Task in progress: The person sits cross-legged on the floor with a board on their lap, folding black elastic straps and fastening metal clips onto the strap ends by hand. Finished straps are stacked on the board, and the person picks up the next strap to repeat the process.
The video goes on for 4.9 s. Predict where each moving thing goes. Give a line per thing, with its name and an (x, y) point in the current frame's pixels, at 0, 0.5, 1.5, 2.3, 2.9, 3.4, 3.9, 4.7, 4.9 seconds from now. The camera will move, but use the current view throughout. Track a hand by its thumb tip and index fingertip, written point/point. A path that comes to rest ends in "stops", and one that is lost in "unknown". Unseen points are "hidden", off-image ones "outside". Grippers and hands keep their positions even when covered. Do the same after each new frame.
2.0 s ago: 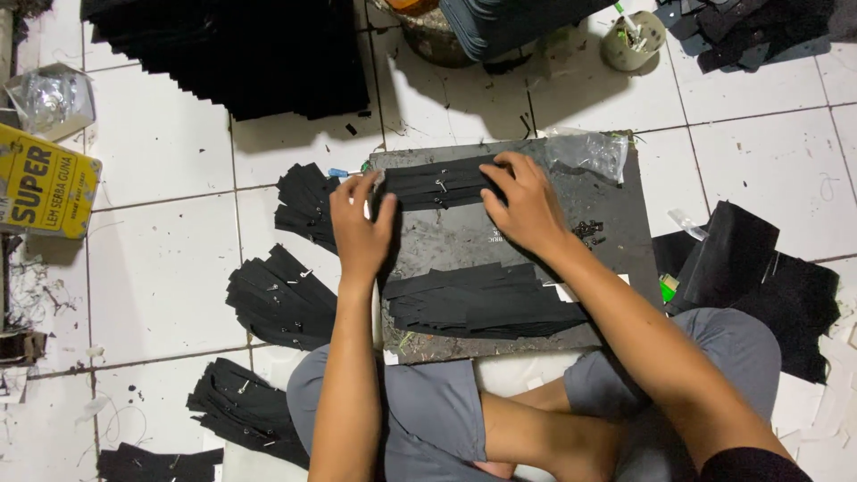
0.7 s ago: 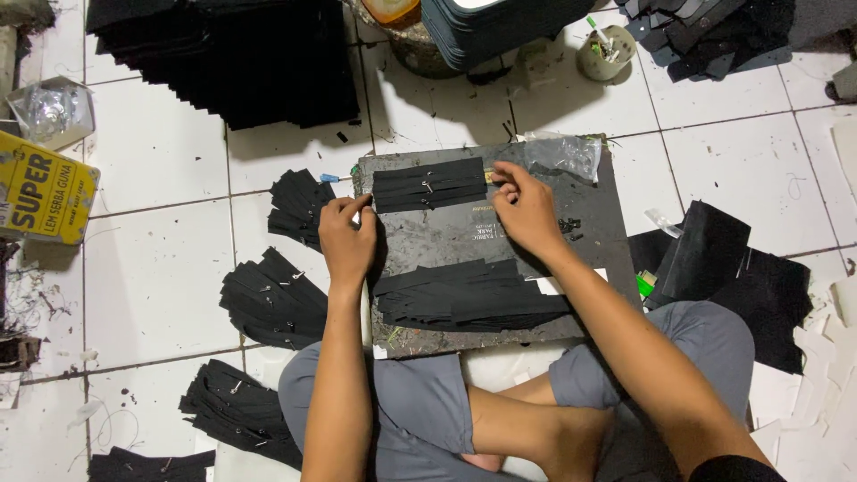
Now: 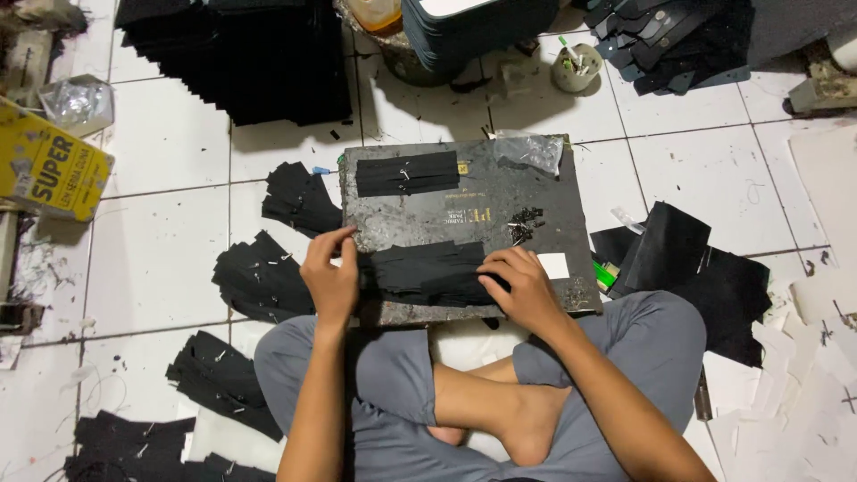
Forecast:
black zipper strap: hidden (488, 300) (519, 296) (500, 291) (499, 289) (501, 285) (507, 279) stops
small metal zipper slider: hidden hidden hidden hidden (527, 226) (531, 250) (523, 256) (518, 268) (517, 269)
left hand: (350, 241)/(356, 231) (463, 294)/(479, 298) (514, 290)/(515, 291) (491, 288)/(495, 286) (491, 285)/(501, 285) (497, 281)/(502, 277) (505, 277)/(503, 275) (513, 275)/(511, 274) (512, 275)/(511, 275)
right hand: (480, 277)/(479, 272) (505, 288)/(506, 288) (527, 289)/(527, 288) (543, 235)/(540, 225) (533, 230)/(529, 224) (539, 252)/(532, 239) (532, 256)/(526, 247) (523, 267)/(519, 255) (522, 271)/(520, 260)

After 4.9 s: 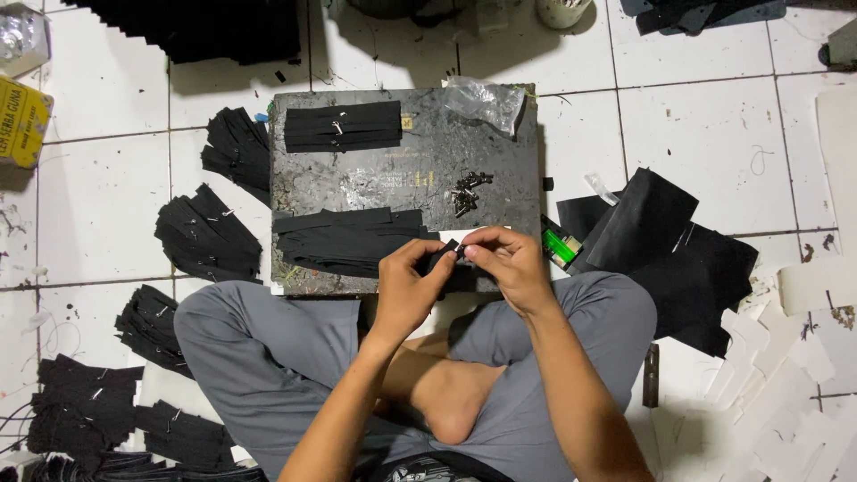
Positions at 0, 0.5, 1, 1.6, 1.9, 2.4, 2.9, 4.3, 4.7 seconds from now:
right hand: (465, 251)/(466, 239) (462, 253)/(461, 237) (464, 250)/(458, 245) (459, 260)/(453, 260) (460, 261)/(452, 262) (460, 259)/(455, 255) (461, 258)/(455, 249) (452, 260)/(453, 256) (459, 257)/(458, 250)

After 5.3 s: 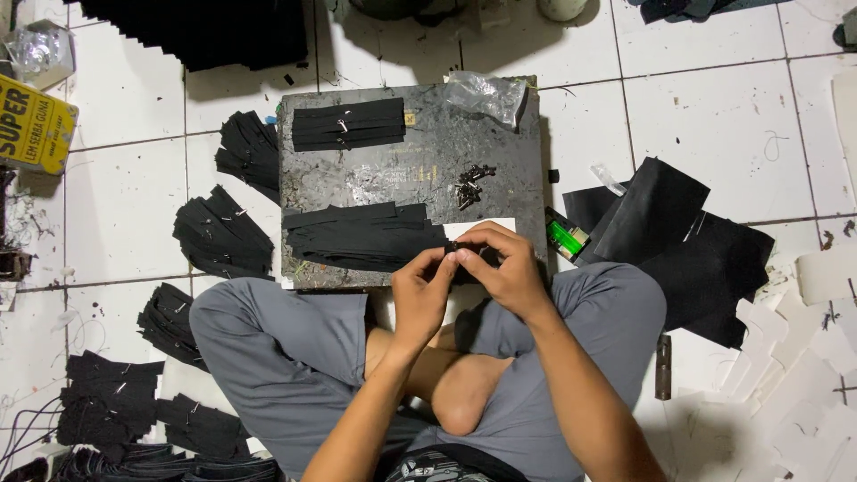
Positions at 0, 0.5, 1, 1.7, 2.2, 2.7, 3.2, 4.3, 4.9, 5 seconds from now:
black zipper strap: (453, 262) (453, 262) (453, 263) (453, 262) (454, 262) (453, 266) (442, 259) (430, 251) (395, 218) (387, 213)
small metal zipper slider: (453, 248) (453, 248) (452, 248) (453, 248) (455, 247) (454, 247) (450, 258) (443, 261) (406, 224) (395, 218)
left hand: (451, 259)/(459, 255) (455, 258)/(461, 253) (453, 261)/(458, 255) (454, 259)/(458, 255) (450, 258)/(458, 255) (447, 253)/(449, 245) (419, 239)/(425, 240) (408, 245)/(410, 240) (389, 209)/(387, 227) (384, 207)/(382, 225)
right hand: (457, 250)/(456, 245) (457, 249)/(456, 244) (457, 248)/(456, 246) (456, 249)/(455, 246) (458, 248)/(457, 247) (457, 259)/(457, 256) (454, 269)/(449, 263) (449, 269)/(443, 256) (411, 227)/(413, 222) (401, 222)/(403, 217)

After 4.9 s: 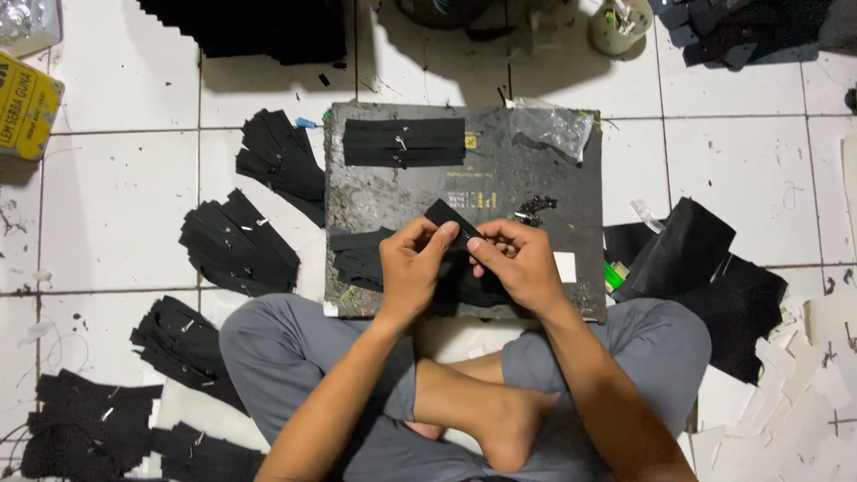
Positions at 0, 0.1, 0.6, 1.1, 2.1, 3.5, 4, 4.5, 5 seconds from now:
black zipper strap: (466, 237) (456, 230) (413, 206) (403, 199) (403, 128) stops
small metal zipper slider: (471, 242) (459, 234) (420, 211) (412, 202) (398, 129) stops
left hand: (456, 225)/(451, 245) (448, 222)/(444, 242) (398, 195)/(403, 206) (374, 188)/(378, 194) (357, 154)/(354, 124) (332, 157)/(328, 138) (351, 163)/(330, 122) (315, 164)/(296, 132) (403, 253)/(404, 233)
right hand: (473, 245)/(470, 238) (462, 239)/(460, 232) (438, 216)/(431, 210) (438, 209)/(430, 197) (459, 163)/(461, 131) (569, 216)/(568, 206) (576, 218)/(574, 207) (544, 220)/(544, 205) (532, 219)/(535, 211)

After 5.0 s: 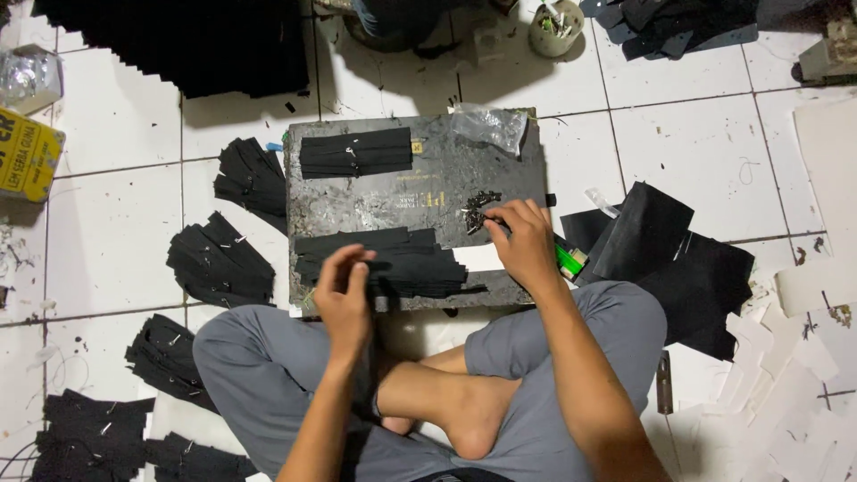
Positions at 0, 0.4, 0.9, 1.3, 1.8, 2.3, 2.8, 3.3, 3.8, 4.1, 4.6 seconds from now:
black zipper strap: hidden hidden hidden hidden (440, 291) (439, 295) (456, 278) (469, 246) (471, 269) (466, 249) (473, 280)
small metal zipper slider: (482, 214) (485, 221) (480, 234) (487, 248) (477, 237) (481, 218) (488, 224) hidden hidden hidden hidden
left hand: (365, 265)/(364, 247) (416, 282)/(424, 274) (469, 250)/(472, 242) (484, 251)/(487, 239) (430, 272)/(432, 267) (449, 298)/(457, 287) (480, 281)/(478, 278) (465, 233)/(460, 224) (470, 237)/(473, 239) (451, 235)/(458, 227) (472, 265)/(473, 266)
right hand: (486, 225)/(488, 217) (491, 226)/(490, 223) (495, 237)/(488, 233) (491, 247)/(480, 240) (484, 245)/(477, 237) (493, 229)/(489, 218) (497, 237)/(492, 229) (491, 259)/(480, 245) (483, 255)/(461, 260) (472, 257)/(471, 253) (480, 259)/(477, 247)

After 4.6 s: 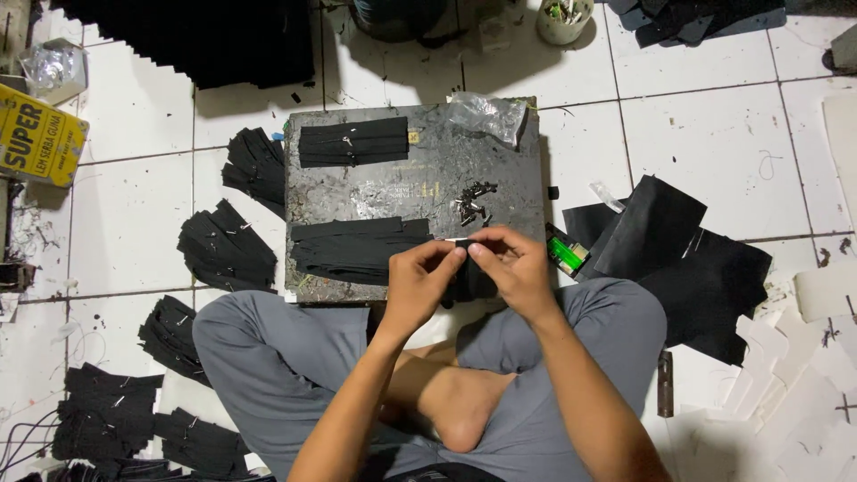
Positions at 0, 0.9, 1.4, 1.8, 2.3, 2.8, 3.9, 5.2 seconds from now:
black zipper strap: (463, 270) (442, 279) (440, 277) (439, 280) (441, 277) (449, 271) (453, 272) (453, 277)
small metal zipper slider: hidden hidden (483, 217) (473, 213) (475, 214) (476, 229) (463, 249) (453, 253)
left hand: (461, 255)/(463, 256) (430, 267)/(434, 267) (428, 276)/(428, 272) (433, 278)/(435, 275) (434, 270)/(437, 268) (448, 254)/(450, 252) (454, 261)/(453, 263) (444, 260)/(446, 263)
right hand: (471, 249)/(470, 238) (441, 266)/(440, 263) (494, 228)/(484, 218) (480, 220)/(476, 221) (491, 223)/(483, 215) (485, 227)/(478, 221) (467, 253)/(466, 244) (462, 257)/(455, 249)

